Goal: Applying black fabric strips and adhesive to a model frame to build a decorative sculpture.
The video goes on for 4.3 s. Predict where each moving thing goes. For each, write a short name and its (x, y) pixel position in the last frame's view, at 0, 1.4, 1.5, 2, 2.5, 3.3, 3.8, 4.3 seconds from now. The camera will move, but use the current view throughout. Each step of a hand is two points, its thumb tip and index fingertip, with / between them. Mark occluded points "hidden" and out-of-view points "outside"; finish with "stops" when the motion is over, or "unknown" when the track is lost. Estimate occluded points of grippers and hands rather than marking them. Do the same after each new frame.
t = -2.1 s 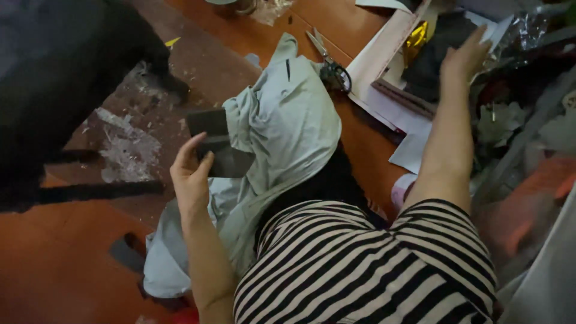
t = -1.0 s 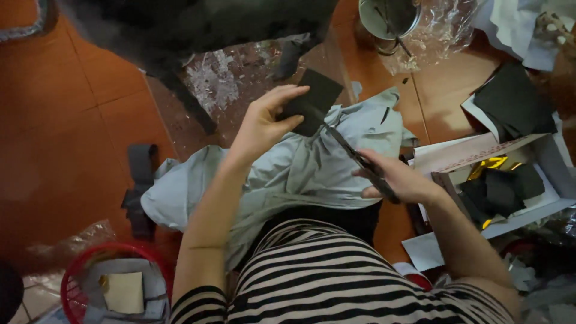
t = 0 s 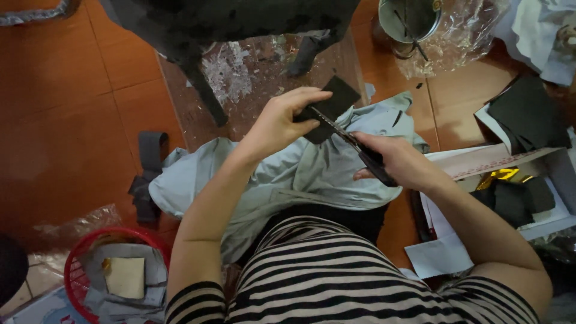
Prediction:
black-handled scissors: (355, 144) (421, 143) stops
square black patch: (322, 115) (307, 68) (300, 72) (265, 71) (240, 77) (246, 76) (249, 89) (243, 81)
short black strip: (343, 91) (314, 29) (303, 35) (358, 85) stops
thin glue brush: (420, 50) (420, 50) (420, 50) (420, 50) (423, 43) (277, 102) (201, 120) (218, 135)
left hand: (316, 125)/(328, 93) (304, 67)/(295, 33) (292, 72)/(280, 41) (252, 93)/(253, 71) (231, 85)/(223, 79) (233, 88)/(231, 71) (240, 103)/(235, 79) (227, 95)/(222, 74)
right hand: (355, 179)/(352, 137) (332, 96)/(349, 43) (323, 88)/(334, 47) (388, 57)/(399, 40) (424, 59)/(426, 51) (372, 112)/(366, 99) (332, 111)/(321, 98) (328, 126)/(320, 117)

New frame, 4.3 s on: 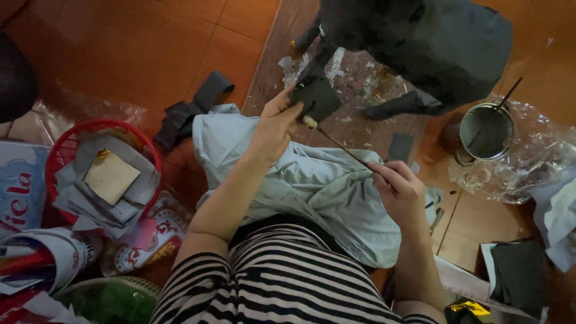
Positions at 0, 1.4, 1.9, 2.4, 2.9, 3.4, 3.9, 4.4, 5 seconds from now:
square black patch: (317, 100) (318, 106) (312, 102) (319, 113) (312, 94) (298, 96) (313, 121) (335, 123) (354, 67)
thin glue brush: (347, 150) (348, 128) (324, 138) (338, 140) (387, 160) (501, 152) (525, 165) stops
left hand: (299, 105)/(301, 85) (304, 112)/(308, 93) (298, 107)/(303, 98) (306, 110)/(314, 96) (297, 99)/(303, 83) (275, 100)/(279, 85) (296, 118)/(306, 103) (317, 115)/(331, 109) (325, 82)/(347, 79)
right hand: (377, 173)/(374, 162) (382, 153)/(376, 142) (368, 155)/(364, 147) (378, 154)/(374, 144) (414, 180)/(412, 167) (488, 157)/(502, 148) (399, 124)/(408, 103) (346, 155)/(338, 128) (366, 81)/(370, 75)

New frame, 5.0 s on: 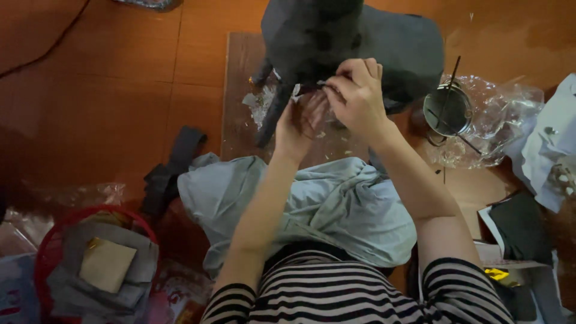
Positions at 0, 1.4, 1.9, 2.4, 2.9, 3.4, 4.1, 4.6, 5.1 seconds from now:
left hand: (292, 99)/(312, 91) (319, 97)/(320, 89) (307, 96)/(305, 78) (284, 104)/(278, 91) (293, 91)/(264, 62) (299, 83)/(259, 51) (303, 86)/(271, 55) (287, 114)/(275, 89) (286, 110)/(275, 90)
right hand: (328, 89)/(331, 83) (335, 73)/(378, 9) (327, 79)/(356, 16) (359, 85)/(369, 62) (305, 102)/(301, 84) (318, 99)/(313, 82) (315, 89)/(309, 85) (311, 106)/(305, 80) (311, 131)/(305, 118)

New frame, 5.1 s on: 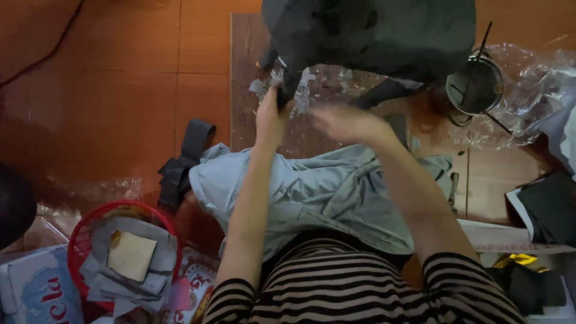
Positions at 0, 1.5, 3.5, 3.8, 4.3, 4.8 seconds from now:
black horse model: (371, 31) (366, 27) (373, 2) (373, 0) (382, 30) (374, 6)
long black fabric strips: (184, 164) (184, 164) (184, 164) (184, 164) (184, 164) (155, 146)
left hand: (292, 100)/(279, 80) (274, 116)/(265, 106) outside (267, 93)/(253, 72) (269, 96)/(255, 82) (167, 147)/(161, 144)
right hand: (319, 121)/(312, 107) (353, 106)/(369, 92) outside (362, 104)/(364, 100) (354, 79)/(364, 72) (329, 128)/(336, 129)

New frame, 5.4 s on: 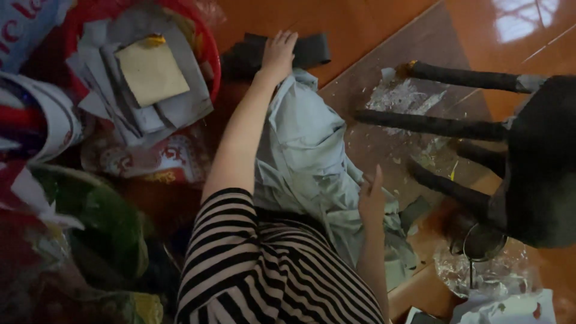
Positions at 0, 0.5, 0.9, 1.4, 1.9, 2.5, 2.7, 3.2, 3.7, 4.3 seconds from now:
black horse model: (546, 162) (546, 162) (546, 162) (546, 162) (546, 162) (546, 162) (546, 162) (546, 162) (546, 162) (511, 159)
long black fabric strips: (275, 52) (282, 58) (265, 31) (242, 71) stops
cream and gold paper stack: (151, 72) (151, 72) (151, 72) (151, 72) (151, 72) (137, 61) (124, 65) (129, 62) (143, 64) (143, 64)
left hand: (292, 56)/(294, 32) (287, 42)/(280, 42) (259, 11)/(259, 16) (190, 41)/(181, 25) (132, 87)/(110, 85) (123, 71)/(114, 70) (120, 74)/(108, 71) (113, 56)/(85, 46) (343, 101)/(352, 87) (403, 138)/(420, 118)
right hand: (366, 180)/(378, 164) (349, 179)/(354, 166) (339, 169)/(340, 152) (335, 182)/(334, 167) (327, 177)/(326, 163) (329, 179)/(328, 166) (327, 179)/(327, 165) (334, 178)/(337, 165) (368, 185)/(367, 177) (426, 201)/(456, 204)

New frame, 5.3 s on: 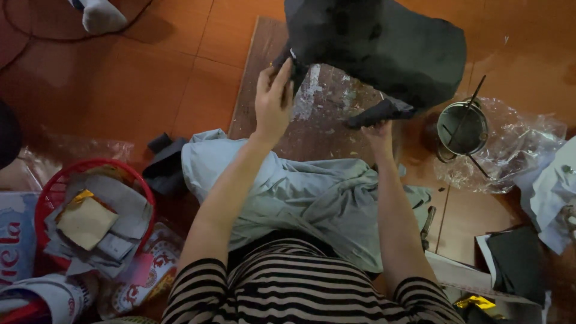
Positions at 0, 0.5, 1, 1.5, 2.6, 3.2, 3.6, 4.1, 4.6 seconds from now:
left hand: (289, 82)/(288, 61) (290, 94)/(298, 70) (301, 66)/(285, 55) (283, 70)/(284, 60) (300, 73)/(297, 67) (293, 76)/(291, 69) (290, 77)/(288, 69) stops
right hand: (362, 125)/(382, 105) (366, 125)/(382, 106) (380, 139)/(394, 129) (386, 157)/(383, 157) (376, 165)/(374, 163) (436, 133)/(446, 128) (430, 131)/(433, 129) (339, 131)/(342, 111) (301, 106)/(299, 73)

